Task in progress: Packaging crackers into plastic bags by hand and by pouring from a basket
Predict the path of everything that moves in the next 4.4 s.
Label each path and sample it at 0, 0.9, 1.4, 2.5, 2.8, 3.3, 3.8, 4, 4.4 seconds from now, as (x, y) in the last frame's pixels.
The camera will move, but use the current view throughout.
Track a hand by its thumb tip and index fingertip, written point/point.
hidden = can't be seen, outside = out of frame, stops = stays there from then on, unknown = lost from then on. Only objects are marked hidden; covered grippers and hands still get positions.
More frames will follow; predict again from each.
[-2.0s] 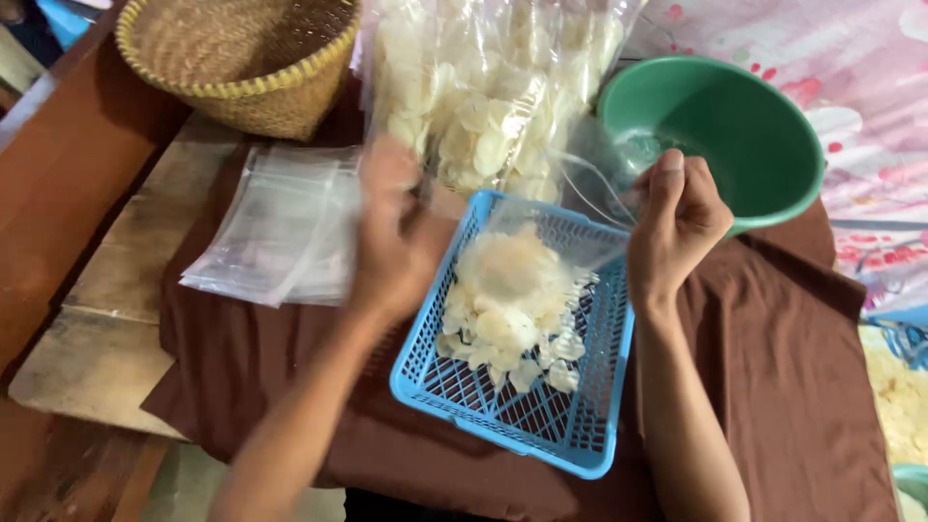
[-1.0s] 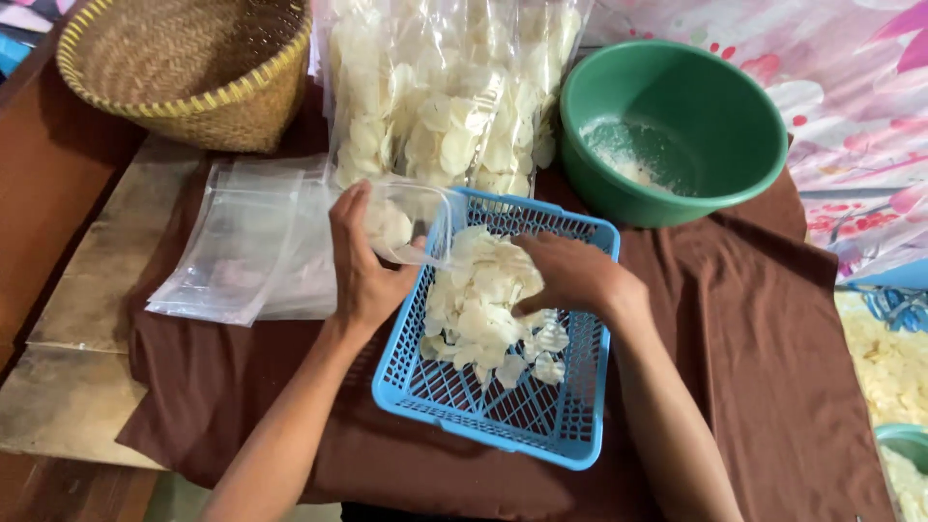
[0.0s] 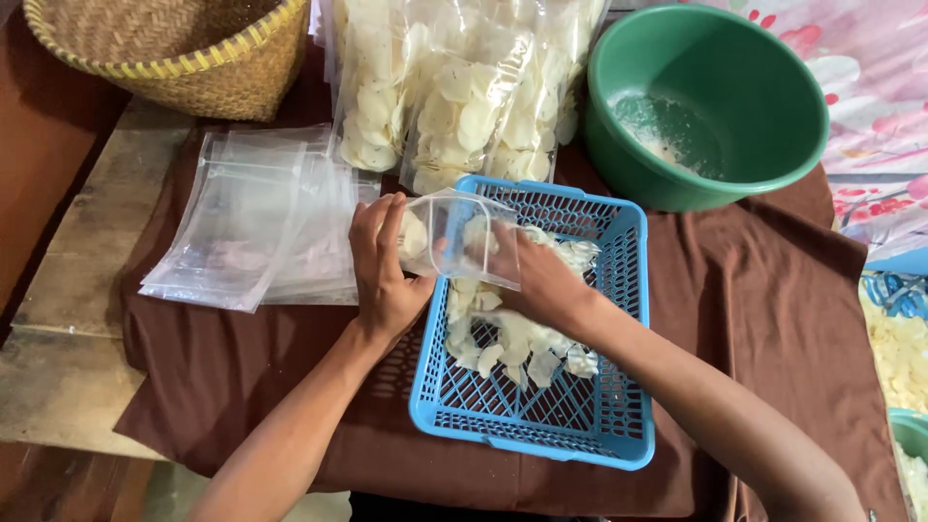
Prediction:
clear plastic zip bag: (452, 238) (435, 221) (448, 230) (447, 228) (445, 227) (386, 210) (434, 223) (433, 223) (419, 222)
round pale cracker: hidden hidden hidden (513, 245) (549, 177) hidden hidden hidden hidden
left hand: (446, 236)/(402, 193) (441, 234)/(385, 181) (444, 240)/(401, 194) (446, 240)/(405, 197) (451, 242)/(408, 195) (441, 234)/(363, 186) (454, 253)/(396, 190) (455, 256)/(389, 192) (455, 245)/(387, 181)
right hand: (495, 300)/(472, 249) (549, 287)/(541, 246) (549, 251)/(539, 240) (545, 250)/(531, 239) (578, 189)/(585, 174) (540, 200)/(533, 184) (525, 281)/(525, 263) (528, 259)/(520, 239) (537, 249)/(527, 238)

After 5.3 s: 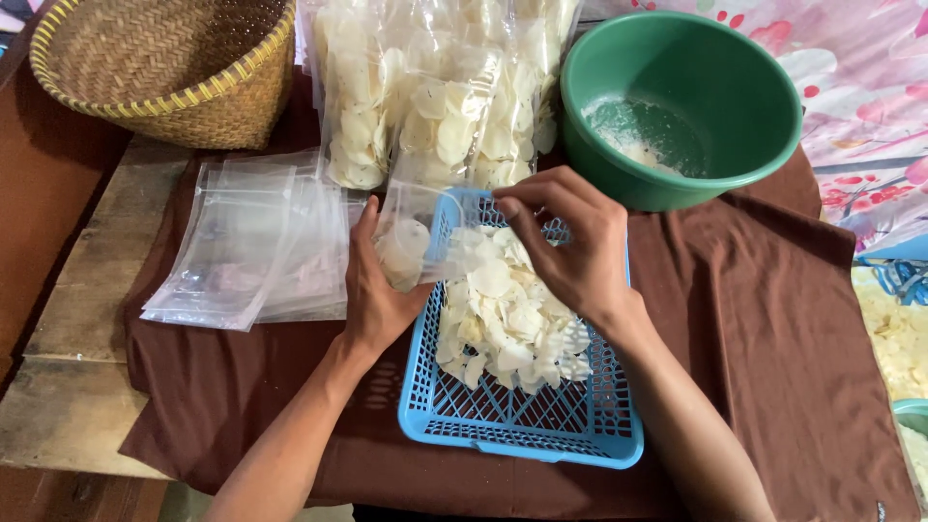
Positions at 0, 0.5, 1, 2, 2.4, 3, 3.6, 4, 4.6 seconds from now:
round pale cracker: hidden hidden hidden hidden hidden hidden (489, 270) (493, 213) (405, 243)
right hand: (498, 200)/(495, 198) (529, 268)/(515, 241) (501, 292)/(492, 267) (477, 226)/(471, 205) (486, 258)/(468, 238) (469, 328)/(443, 300) (509, 263)/(502, 257) (520, 212)/(513, 196) (512, 192)/(508, 185)

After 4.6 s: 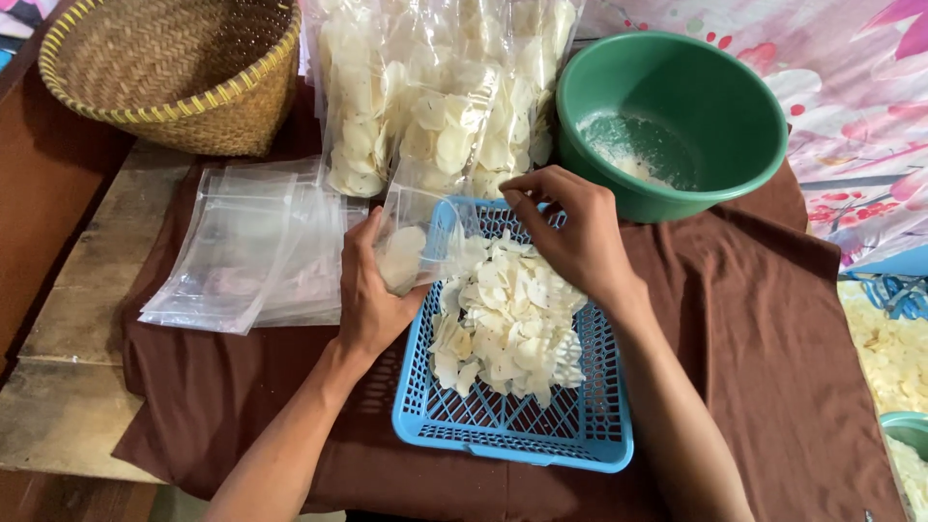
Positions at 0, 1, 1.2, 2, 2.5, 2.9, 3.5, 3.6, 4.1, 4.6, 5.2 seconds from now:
pale cracker piece: hidden hidden hidden (496, 253) (507, 212) (476, 209) hidden hidden hidden hidden hidden
left hand: (435, 272)/(382, 208) (429, 269)/(380, 210) (429, 268)/(381, 210) (428, 273)/(380, 210) (452, 285)/(380, 211) (441, 284)/(384, 221) stops
right hand: (510, 197)/(506, 191) (518, 249)/(500, 240) (514, 268)/(500, 257) (515, 251)/(510, 242) (515, 223)/(518, 195) (483, 215)/(488, 199) (470, 211)/(453, 194) (479, 204)/(463, 188) (482, 367)/(450, 293) (493, 260)/(495, 241) (504, 295)/(485, 269)

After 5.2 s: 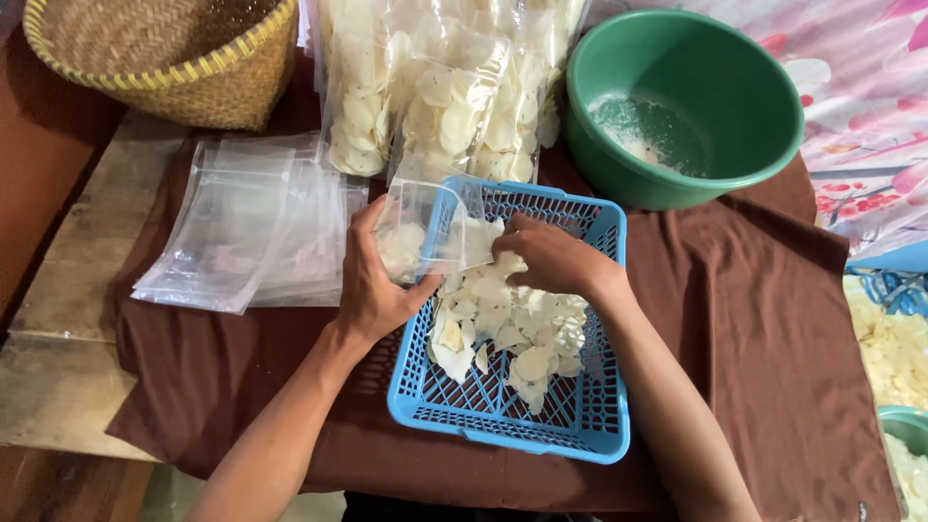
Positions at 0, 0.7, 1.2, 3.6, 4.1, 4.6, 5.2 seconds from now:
pale cracker piece: hidden (499, 221) (505, 197) hidden hidden hidden hidden
speckled pale cracker: hidden hidden hidden hidden hidden (502, 240) (491, 215)
right hand: (508, 280)/(489, 253) (519, 218)/(509, 213) (523, 195)/(522, 179) unknown

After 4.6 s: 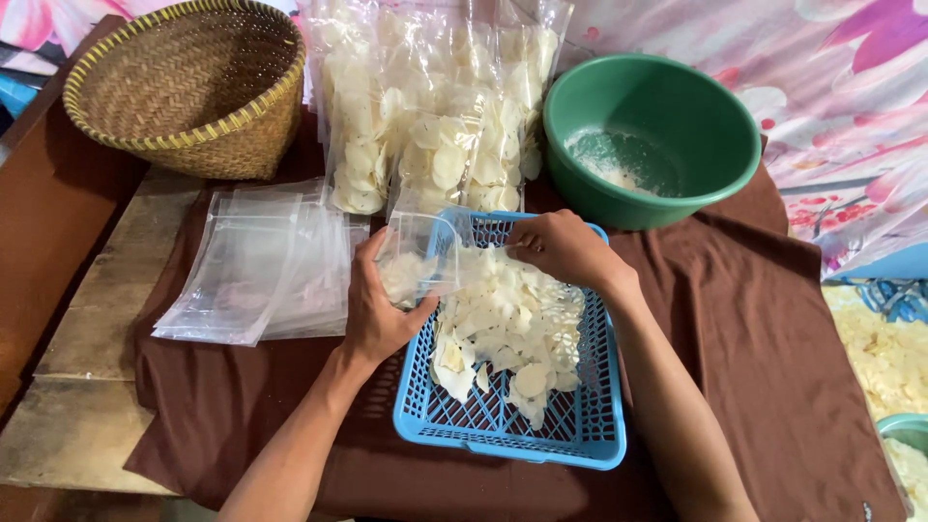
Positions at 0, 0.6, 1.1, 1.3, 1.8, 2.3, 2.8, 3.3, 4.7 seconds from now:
clear plastic zip bag: (416, 260) (421, 261) (425, 260) (422, 259) (383, 245) (400, 242) (406, 247) (415, 247) (429, 248)
speckled pale cracker: (496, 261) (482, 237) (475, 252) (462, 252) hidden hidden hidden hidden hidden
pale cracker piece: hidden hidden hidden hidden hidden hidden hidden (509, 222) (474, 214)
left hand: (437, 292)/(387, 230) (441, 292)/(391, 230) (443, 290)/(394, 228) (440, 289)/(389, 228) (419, 263)/(356, 226) (423, 271)/(364, 228) (424, 279)/(370, 231) (429, 278)/(381, 228) (433, 278)/(394, 226)
right hand: (519, 257)/(510, 248) (487, 228)/(482, 214) (466, 224)/(469, 212) (478, 213)/(466, 190) (516, 315)/(497, 255) (502, 310)/(483, 284) (500, 256)/(493, 243) (517, 256)/(496, 201) (472, 221)/(479, 206)

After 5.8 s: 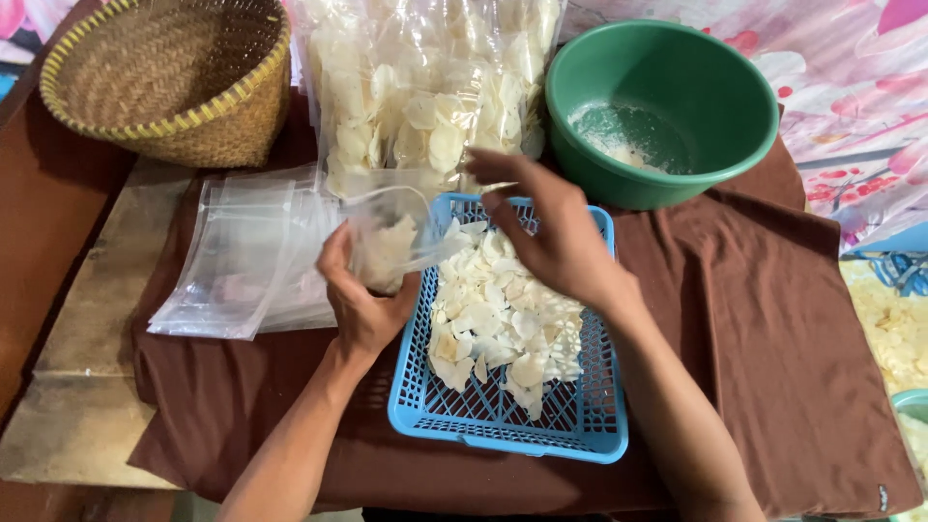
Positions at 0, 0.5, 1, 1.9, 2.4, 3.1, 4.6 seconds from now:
clear plastic zip bag: (392, 235) (400, 237) (403, 242) (415, 247) stops
left hand: (419, 262)/(351, 222) (415, 265)/(348, 215) (438, 267)/(349, 208) (427, 277)/(376, 226) stops
right hand: (486, 202)/(470, 163) (521, 250)/(513, 233) (515, 266)/(505, 246) (466, 221)/(458, 207) (466, 331)/(451, 271) (501, 247)/(490, 243) (510, 192)/(520, 184)

